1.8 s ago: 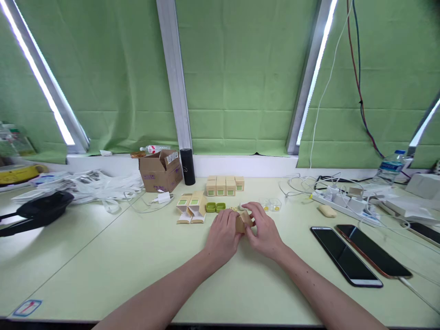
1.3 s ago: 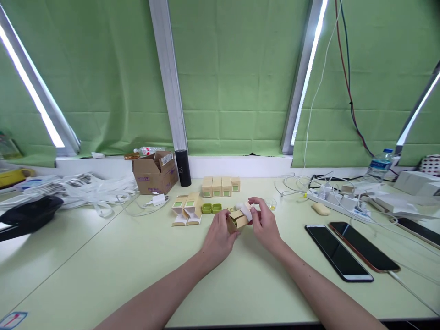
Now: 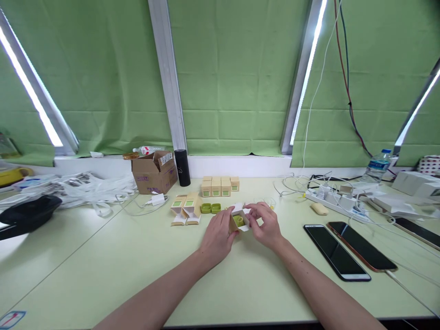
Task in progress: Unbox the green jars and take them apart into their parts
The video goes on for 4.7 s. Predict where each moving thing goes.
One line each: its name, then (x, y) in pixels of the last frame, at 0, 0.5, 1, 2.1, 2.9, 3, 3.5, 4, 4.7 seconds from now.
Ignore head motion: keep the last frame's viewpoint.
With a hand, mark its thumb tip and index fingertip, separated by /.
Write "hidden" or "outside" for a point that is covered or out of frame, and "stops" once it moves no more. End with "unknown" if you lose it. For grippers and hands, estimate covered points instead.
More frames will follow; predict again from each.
tan carton with green label: (238, 220) (236, 221) (232, 214) (222, 200) (236, 207) (238, 205) (236, 207) (235, 206) (237, 209)
green jar lid with loop: (239, 221) (238, 220) (244, 212) (241, 222) stops
clear jar body: hidden hidden (238, 213) (241, 230) stops
left hand: (235, 231)/(236, 208) (233, 231)/(239, 209) (226, 224)/(233, 204) (215, 203)/(220, 199) (224, 208)/(223, 200) (226, 213)/(226, 201) (232, 218)/(230, 203) stops
right hand: (249, 215)/(244, 209) (242, 221)/(243, 225) (249, 204)/(250, 209) (243, 218)/(241, 219) (243, 211)/(238, 212) (244, 209)/(240, 211) (242, 209)/(239, 212) (241, 211)/(239, 212) (240, 215)/(239, 211)

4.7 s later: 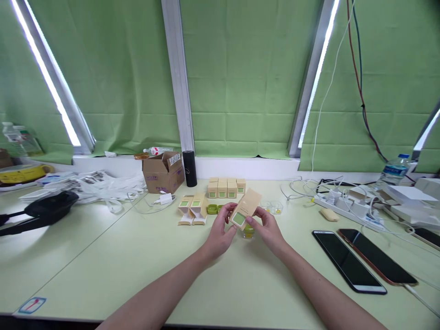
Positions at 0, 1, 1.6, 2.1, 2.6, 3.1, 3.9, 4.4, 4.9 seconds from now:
tan carton with green label: (244, 211) (245, 208) (245, 212) (250, 214) (244, 212) (248, 229) (196, 222) (188, 239) (194, 238)
left hand: (241, 222)/(238, 207) (241, 224)/(237, 210) (240, 225)/(237, 212) (237, 218)/(241, 217) (236, 217)/(231, 219) (228, 220)/(233, 224) (187, 222)/(175, 231) (179, 234)/(171, 249) (202, 216)/(202, 204)
right hand: (247, 216)/(246, 213) (252, 211)/(248, 210) (252, 213)/(245, 209) (253, 210)/(252, 206) (258, 210)/(252, 208) (262, 205)/(259, 206) stops

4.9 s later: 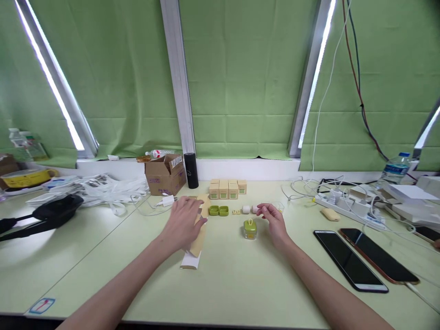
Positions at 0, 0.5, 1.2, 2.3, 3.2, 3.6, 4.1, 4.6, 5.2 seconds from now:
green jar lid with loop: (250, 226) (250, 226) (250, 226) (251, 225) (250, 208) (249, 208) (242, 208) (242, 214) (242, 217)
clear jar body: (250, 235) (250, 235) (250, 235) (250, 233) (250, 215) (250, 214) (246, 215) (240, 219) (237, 222)
left hand: (204, 217)/(204, 206) (221, 218)/(218, 210) (224, 214)/(222, 208) (252, 235)/(252, 226) (241, 210)/(242, 208) (247, 218)/(243, 211) (242, 214)/(244, 210) (248, 222)/(237, 210) (239, 225)/(236, 216)
right hand: (262, 206)/(259, 208) (263, 205)/(259, 208) (263, 205)/(259, 207) (261, 227)/(252, 214) (257, 213)/(253, 208) (254, 211)/(256, 203) (248, 226)/(250, 209) (253, 216)/(252, 210) (241, 225)/(245, 216)

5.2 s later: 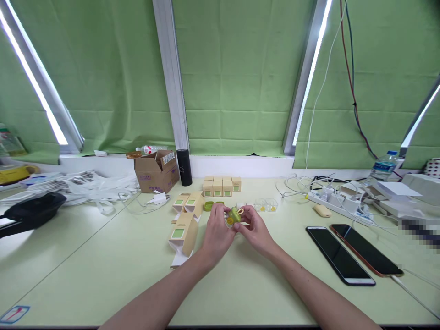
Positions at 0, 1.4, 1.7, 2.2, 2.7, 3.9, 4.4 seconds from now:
green jar lid with loop: (235, 215) (234, 215) (221, 206) (222, 208) (222, 209) (224, 210) (230, 209)
clear jar body: (230, 221) (240, 216) (243, 211) (248, 208) (278, 208) (276, 214) (276, 214)
left hand: (233, 223)/(229, 214) (228, 209)/(229, 213) (217, 200)/(216, 207) (217, 203)/(217, 208) (218, 204)/(219, 208) (225, 208)/(220, 207) (227, 212)/(223, 206)
right hand: (234, 223)/(239, 214) (237, 222)/(240, 208) (244, 218)/(246, 203) (253, 216)/(251, 201) (287, 215)/(277, 204) (236, 213)/(239, 202) (233, 217)/(236, 206)

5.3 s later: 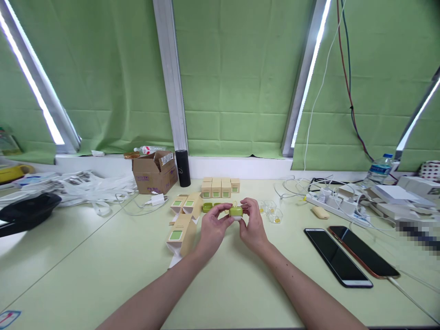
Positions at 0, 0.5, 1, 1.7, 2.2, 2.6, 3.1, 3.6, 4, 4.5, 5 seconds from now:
green jar lid with loop: (236, 211) (227, 212) (226, 210) (226, 214) (227, 214) (227, 214) (226, 213) (229, 212) (231, 212) (229, 209) (222, 205)
white jar insert: (236, 218) (233, 212) (233, 212) (233, 214) (232, 214) (233, 215) (231, 214) (236, 211) (239, 207) (247, 202) (243, 207)
left hand: (235, 217)/(230, 208) (230, 208)/(228, 206) (232, 212)/(229, 205) (232, 212)/(233, 208) (229, 211)/(233, 208) (229, 214)/(234, 210) (226, 214)/(232, 212) (234, 219)/(233, 208) (236, 215)/(231, 206) (230, 212)/(226, 202) (224, 208)/(218, 199)
right hand: (241, 219)/(240, 205) (238, 218)/(231, 208) (237, 217)/(230, 207) (235, 219)/(229, 208) (236, 219)/(230, 210) (236, 220)/(229, 210) (238, 221)/(228, 210) (237, 215)/(234, 209) (240, 208)/(238, 204) (252, 200)/(245, 202) (241, 210)/(241, 200)

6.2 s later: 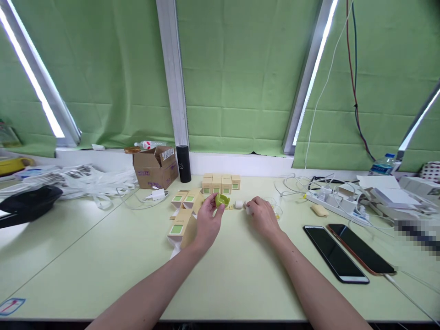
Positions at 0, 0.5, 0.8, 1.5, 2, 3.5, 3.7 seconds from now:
green jar lid with loop: (222, 201) (223, 201) (225, 202) (230, 204) (235, 208) stops
left hand: (224, 204)/(218, 194) (226, 206)/(219, 195) (228, 209)/(222, 195) (230, 208)/(228, 204) (229, 207)/(235, 218) (229, 211)/(230, 211) (231, 211)/(230, 213)
right hand: (258, 215)/(247, 208) (260, 216)/(248, 206) (253, 206)/(247, 204) (235, 219)/(238, 201) (238, 218)/(237, 202) (234, 217)/(235, 204) (234, 217)/(234, 205)

